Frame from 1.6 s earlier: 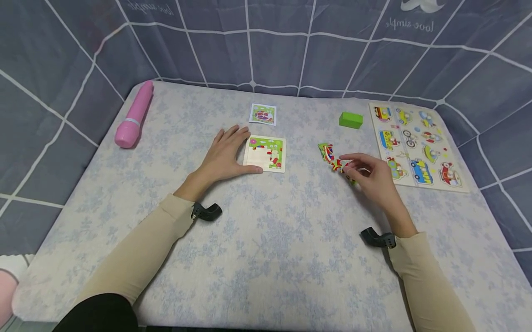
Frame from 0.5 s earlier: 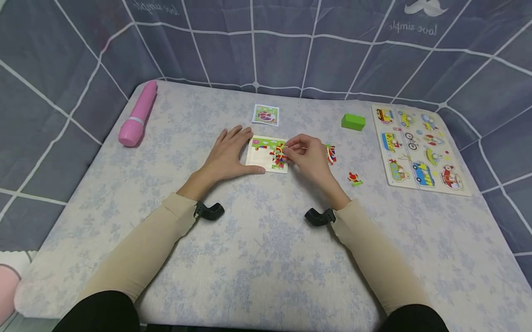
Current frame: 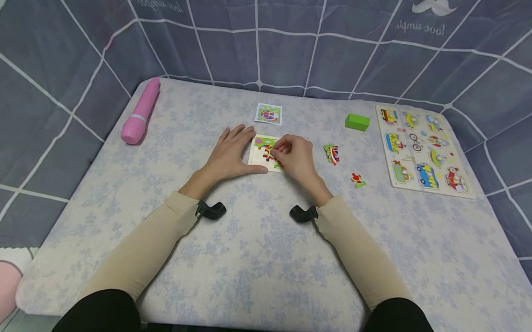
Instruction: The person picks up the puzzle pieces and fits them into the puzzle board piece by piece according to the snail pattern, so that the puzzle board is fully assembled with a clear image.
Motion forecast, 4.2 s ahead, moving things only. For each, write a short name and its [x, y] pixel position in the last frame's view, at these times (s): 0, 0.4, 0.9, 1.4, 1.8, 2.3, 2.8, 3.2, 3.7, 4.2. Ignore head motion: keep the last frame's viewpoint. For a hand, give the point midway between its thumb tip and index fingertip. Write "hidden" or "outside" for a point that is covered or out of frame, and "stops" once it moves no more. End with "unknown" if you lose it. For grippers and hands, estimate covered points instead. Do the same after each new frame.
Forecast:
red and green edge puzzle piece: [357, 180] [357, 180] [357, 180] [357, 180] [358, 179] [359, 179] [360, 179] [359, 179] [357, 182] [330, 176]
right hand: [271, 149] [270, 148] [267, 152] [296, 153] [343, 161] [358, 173] [353, 178] [355, 179] [357, 179] [331, 174]

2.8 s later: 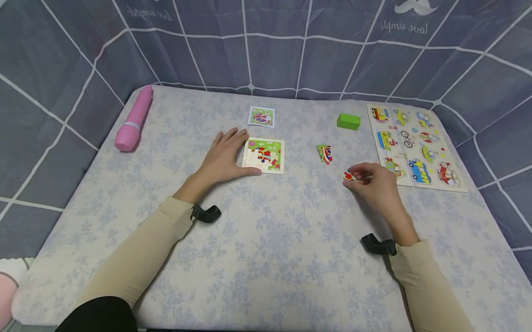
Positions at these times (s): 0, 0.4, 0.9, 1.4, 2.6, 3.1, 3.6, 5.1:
red and green edge puzzle piece: [352, 177] [351, 177] [348, 180] [322, 175] [258, 158] [257, 156] [255, 153] [255, 152]
right hand: [346, 177] [348, 177] [349, 177] [323, 173] [259, 154] [258, 153] [255, 151] [252, 159]

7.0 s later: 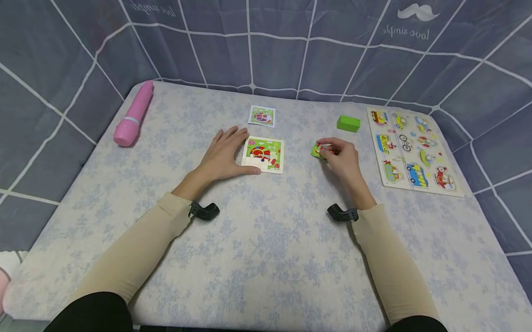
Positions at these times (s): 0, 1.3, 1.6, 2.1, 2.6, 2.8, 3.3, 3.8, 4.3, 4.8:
red striped puzzle piece: [324, 149] [333, 147] stops
right hand: [318, 146] [323, 146] [325, 147] [327, 147] [328, 146] [329, 145] [328, 144] [328, 148] [329, 146] [325, 148]

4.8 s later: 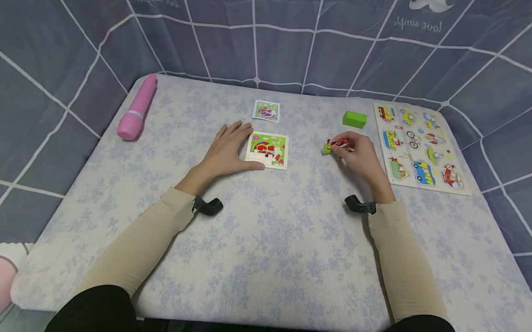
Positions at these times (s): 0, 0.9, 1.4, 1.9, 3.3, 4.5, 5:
red striped puzzle piece: [341, 144] [325, 155] [324, 153] [319, 147] [266, 157] stops
green corner puzzle piece: [327, 148] [313, 156] [316, 160] stops
right hand: [330, 145] [316, 155] [317, 157] [312, 150] [263, 156] [264, 157] [280, 155]

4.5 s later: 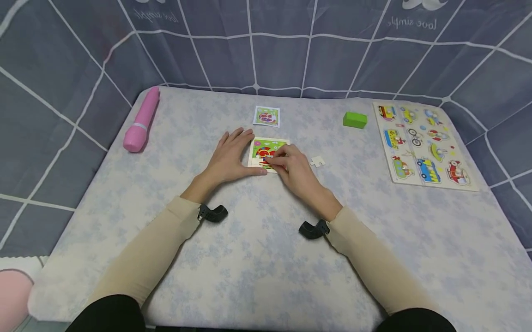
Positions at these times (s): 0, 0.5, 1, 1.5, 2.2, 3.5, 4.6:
green corner puzzle piece: [318, 161] [318, 161] [321, 162] [320, 158] [318, 154] [262, 159] [261, 161]
right hand: [265, 162] [281, 159] [311, 157] [316, 149] [314, 144] [258, 152] [259, 156]

